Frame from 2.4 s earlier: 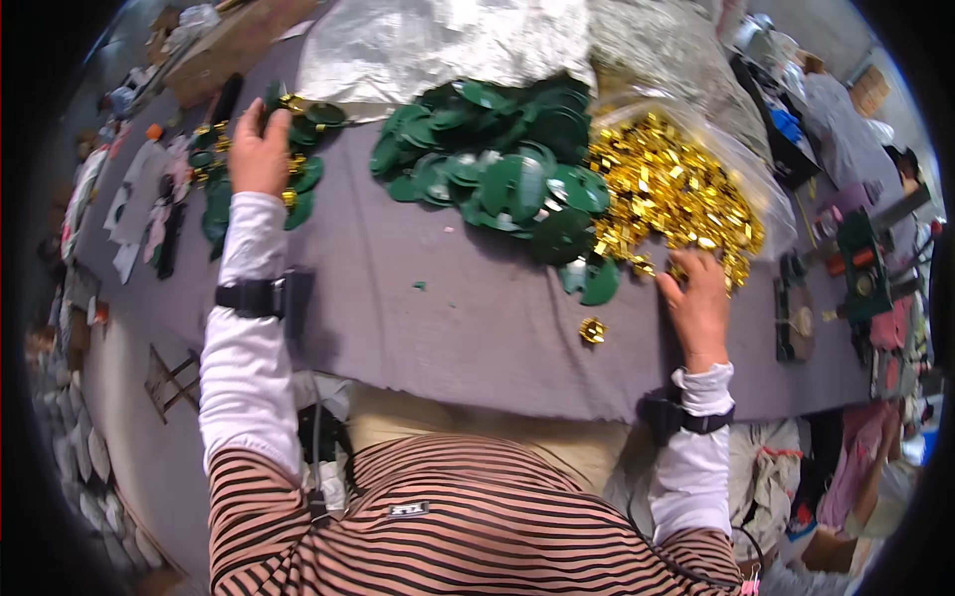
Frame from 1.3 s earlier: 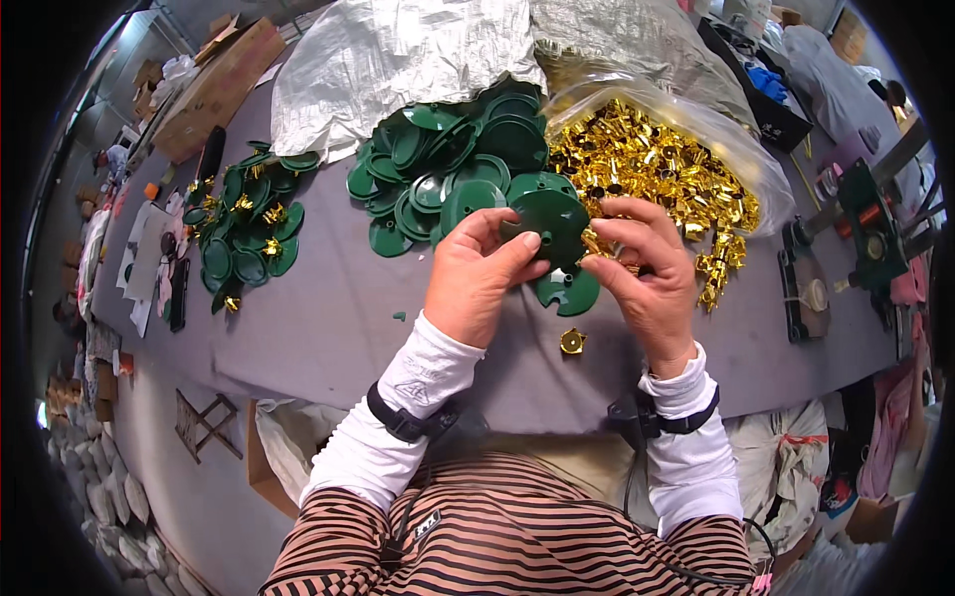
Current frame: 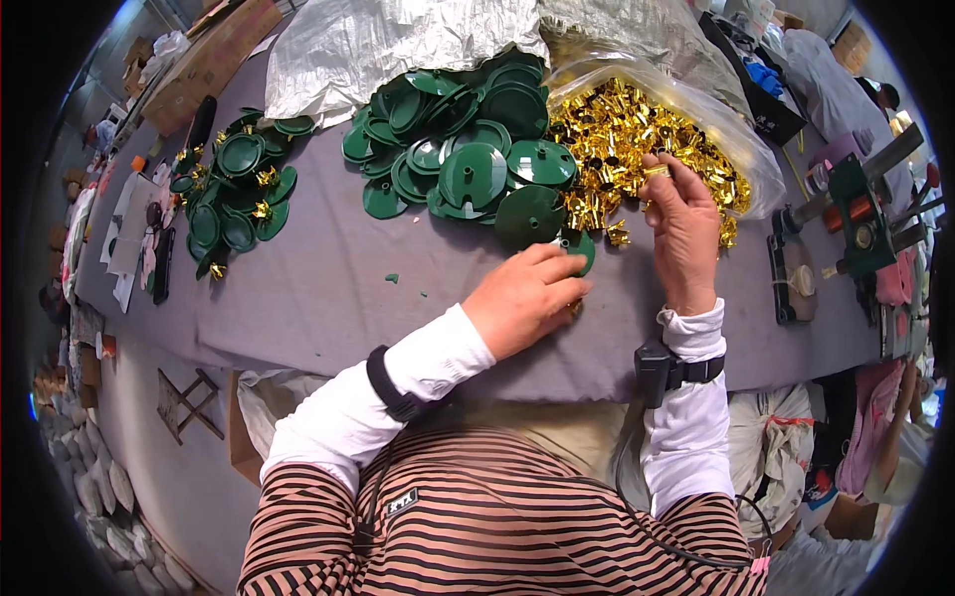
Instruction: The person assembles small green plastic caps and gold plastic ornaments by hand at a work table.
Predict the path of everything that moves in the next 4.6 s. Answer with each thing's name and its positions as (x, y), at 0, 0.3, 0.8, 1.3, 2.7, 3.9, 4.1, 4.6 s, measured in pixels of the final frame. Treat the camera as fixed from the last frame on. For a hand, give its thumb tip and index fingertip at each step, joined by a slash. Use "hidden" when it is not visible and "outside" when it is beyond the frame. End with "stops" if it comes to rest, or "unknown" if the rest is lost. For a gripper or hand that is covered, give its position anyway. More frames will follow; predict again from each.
green plastic disc: (530, 218) (530, 218) (544, 213) (551, 194) (251, 147) hidden hidden hidden
small gold ornament: (576, 307) (535, 210) hidden hidden hidden hidden hidden hidden
small gold ornament: (655, 171) (601, 199) (653, 184) (569, 215) hidden hidden hidden hidden
green plastic disc: hidden hidden hidden hidden (461, 193) (570, 206) stops
left hand: (565, 317)/(587, 284) (528, 223)/(530, 204) (537, 215)/(544, 176) (548, 220)/(535, 203) (261, 148)/(244, 126) (564, 234)/(560, 213) (561, 235)/(562, 206) (564, 242)/(563, 214)
right hand: (664, 172)/(665, 155) (594, 218)/(601, 183) (655, 188)/(671, 171) (568, 234)/(575, 205) (573, 226)/(578, 194) (588, 235)/(594, 210) stops

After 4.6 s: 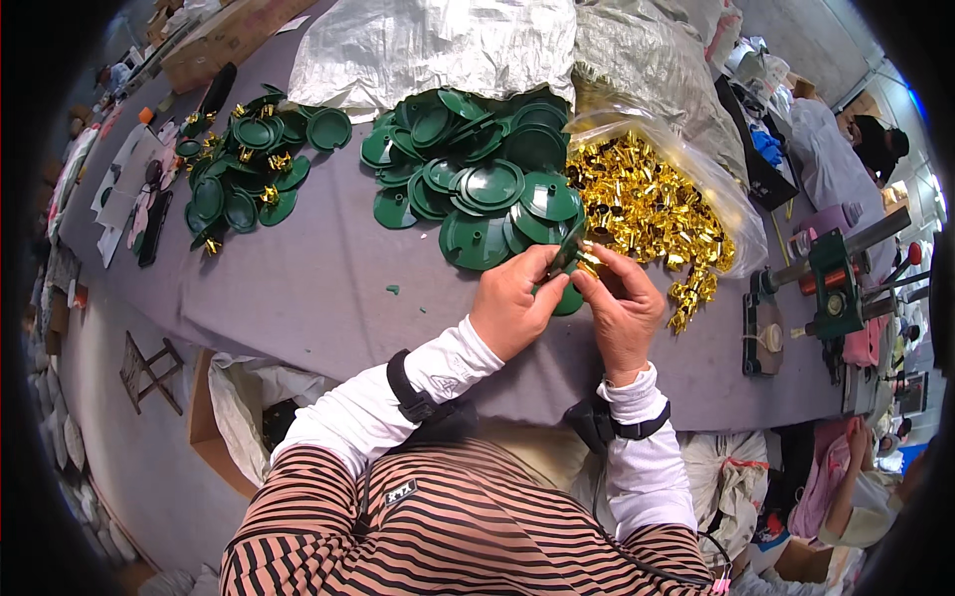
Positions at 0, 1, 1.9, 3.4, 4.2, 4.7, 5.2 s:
green plastic disc: hidden (385, 135) (547, 222) (219, 160) (219, 160) hidden hidden
small gold ornament: hidden (607, 257) (580, 263) (211, 153) (211, 153) hidden hidden
left hand: (561, 279)/(564, 253) (403, 145)/(381, 131) (507, 236)/(506, 224) (342, 128)/(342, 106) (418, 152)/(410, 132) (357, 107)/(330, 99) (281, 121)/(266, 113)
right hand: (579, 277)/(596, 247) (630, 260)/(624, 236) (571, 280)/(590, 257) (654, 291)/(660, 289) (657, 288)/(660, 286) (686, 287)/(682, 294) (686, 294)/(684, 300)

